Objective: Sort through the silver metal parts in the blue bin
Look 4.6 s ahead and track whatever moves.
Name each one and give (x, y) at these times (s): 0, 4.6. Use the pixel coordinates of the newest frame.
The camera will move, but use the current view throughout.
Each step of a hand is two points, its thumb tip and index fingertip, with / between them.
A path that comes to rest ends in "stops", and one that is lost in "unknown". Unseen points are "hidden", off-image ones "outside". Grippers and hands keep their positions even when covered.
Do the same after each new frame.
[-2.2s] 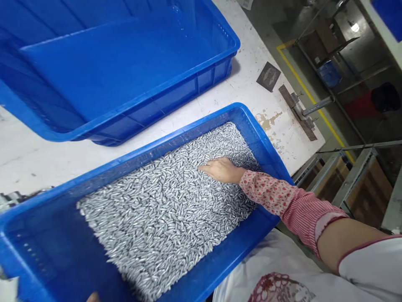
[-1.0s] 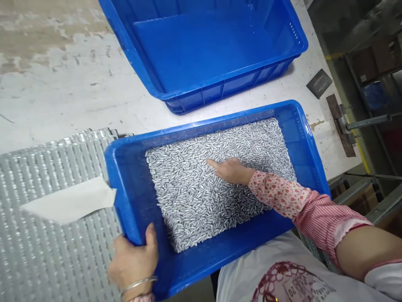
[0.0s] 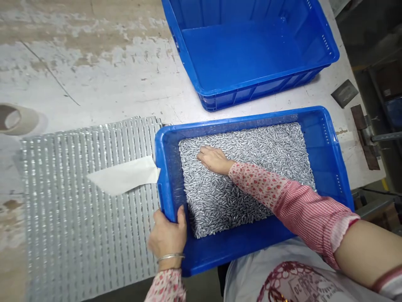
blue bin of silver parts: (247, 179) (227, 162)
left hand: (181, 206)/(163, 215) (194, 205)/(167, 208)
right hand: (201, 159)/(201, 161) (275, 206)/(258, 200)

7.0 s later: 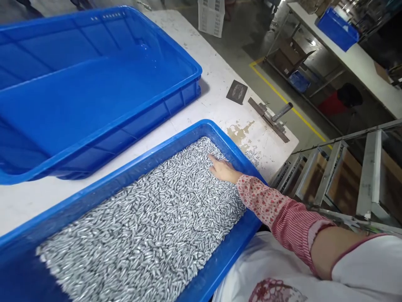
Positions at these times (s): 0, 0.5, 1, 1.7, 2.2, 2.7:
right hand: (209, 169)/(207, 157) (204, 168)/(203, 156) (175, 227)/(163, 219) (144, 268)/(128, 256) (135, 239)/(132, 215) outside

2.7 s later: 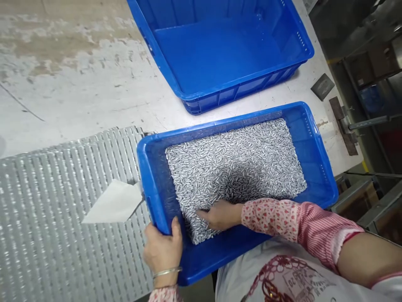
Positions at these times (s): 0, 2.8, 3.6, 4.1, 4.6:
left hand: (175, 218)/(158, 225) (318, 255)/(310, 243) (306, 254)/(302, 250) (298, 239)/(293, 235) (301, 236)/(296, 232)
right hand: (207, 222)/(197, 209) outside (321, 264)/(320, 264) unknown

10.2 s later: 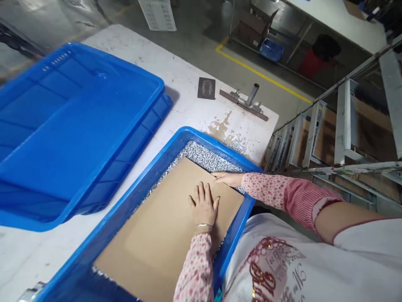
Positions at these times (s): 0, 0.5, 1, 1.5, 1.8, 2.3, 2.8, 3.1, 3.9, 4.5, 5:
cardboard sheet with silver face: (171, 231) (171, 231) (173, 222) (195, 213) (203, 213) (184, 221) (193, 198) (198, 195) (200, 195) (178, 214) (178, 223)
small silver metal part: hidden hidden hidden hidden hidden hidden hidden hidden hidden (158, 252) (195, 232)
left hand: (214, 197)/(204, 184) (222, 207)/(213, 193) unknown
right hand: (212, 182)/(206, 177) (218, 192)/(213, 187) (214, 188)/(212, 188) (222, 183)/(215, 180) (215, 174)/(214, 178) (214, 175)/(209, 171) (216, 165)/(214, 164) (216, 165)/(214, 164) (217, 166)/(216, 164) (210, 182)/(210, 176) (197, 232)/(196, 228)

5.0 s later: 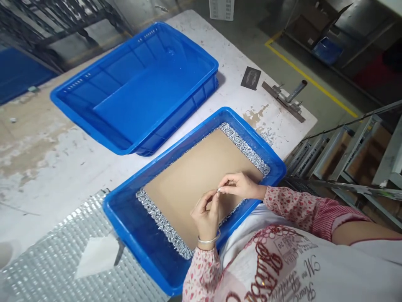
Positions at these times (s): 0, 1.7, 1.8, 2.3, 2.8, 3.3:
small silver metal part: (219, 191) (235, 188) (239, 185) (273, 135) hidden hidden
left hand: (218, 195)/(218, 193) (236, 190)/(236, 195) (229, 192)/(231, 202) unknown
right hand: (221, 191)/(219, 189) (239, 190)/(237, 189) (240, 184)/(237, 183) (272, 134)/(271, 135) (240, 142)/(236, 139) (227, 144)/(228, 143)

